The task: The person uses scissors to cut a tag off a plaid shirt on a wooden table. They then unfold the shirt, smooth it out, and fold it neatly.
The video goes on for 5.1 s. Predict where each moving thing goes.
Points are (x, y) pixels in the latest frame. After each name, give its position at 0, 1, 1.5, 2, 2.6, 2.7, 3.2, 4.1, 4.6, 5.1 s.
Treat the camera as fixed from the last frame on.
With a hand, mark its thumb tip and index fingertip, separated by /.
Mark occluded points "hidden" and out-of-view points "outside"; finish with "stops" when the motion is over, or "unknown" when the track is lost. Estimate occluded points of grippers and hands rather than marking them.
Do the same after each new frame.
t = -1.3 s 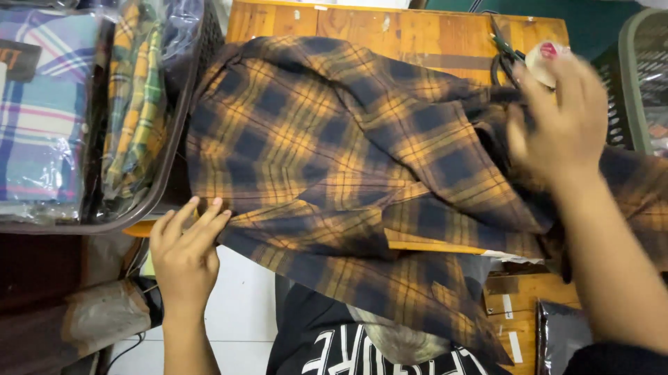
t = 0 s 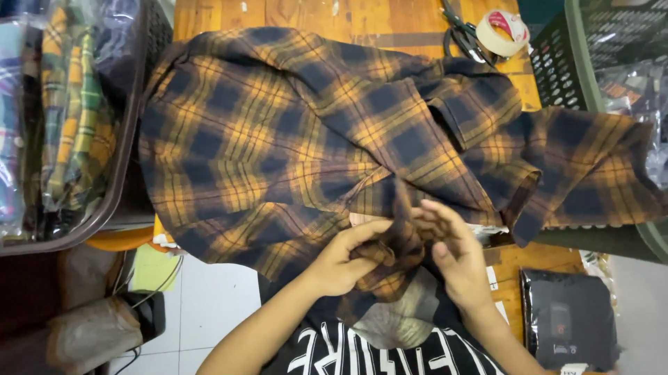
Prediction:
navy and orange plaid shirt: (339, 146) (342, 153) (343, 150) (345, 147) (345, 146) (347, 147) (344, 148) (327, 139) (327, 139) (330, 146)
roll of masking tape: (503, 32) (503, 32) (503, 32) (503, 32) (503, 32) (503, 32) (503, 32) (503, 32) (486, 25) (475, 19)
small dark thread snips: (466, 33) (466, 33) (466, 33) (466, 33) (466, 33) (466, 33) (466, 33) (466, 33) (459, 38) (446, 28)
left hand: (372, 258)/(392, 226) (382, 245)/(398, 230) (380, 257)/(393, 219) (385, 260)/(390, 216) (387, 259)/(391, 216) (388, 260)/(393, 218) (385, 253)/(386, 212) (370, 236)/(367, 197) (368, 238)/(368, 201) (370, 240)/(371, 204)
right hand: (436, 248)/(429, 201) (414, 233)/(386, 232) (399, 255)/(405, 242) (398, 241)/(398, 238) (410, 252)/(415, 229) (396, 249)/(406, 234) (427, 236)/(428, 252) (483, 44)/(490, 36) (470, 58)/(478, 53) (464, 35)/(465, 38)

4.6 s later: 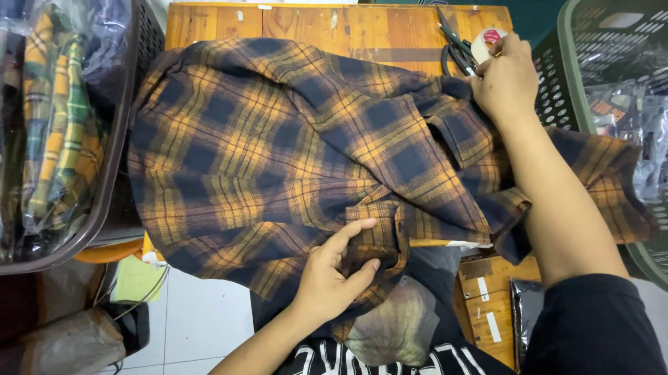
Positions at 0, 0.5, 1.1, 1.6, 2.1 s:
navy and orange plaid shirt: (334, 158) (338, 166) (338, 147) (331, 144) (326, 142)
roll of masking tape: (490, 45) (483, 41) (478, 27) outside outside
small dark thread snips: (462, 56) (453, 47) (475, 30) outside (447, 1)
left hand: (375, 261)/(375, 223) (378, 263)/(378, 226) (361, 216)/(360, 187) unknown
right hand: (472, 76)/(480, 71) (469, 55)/(470, 58) (466, 43)/(481, 33) outside (431, 64)/(469, 55)

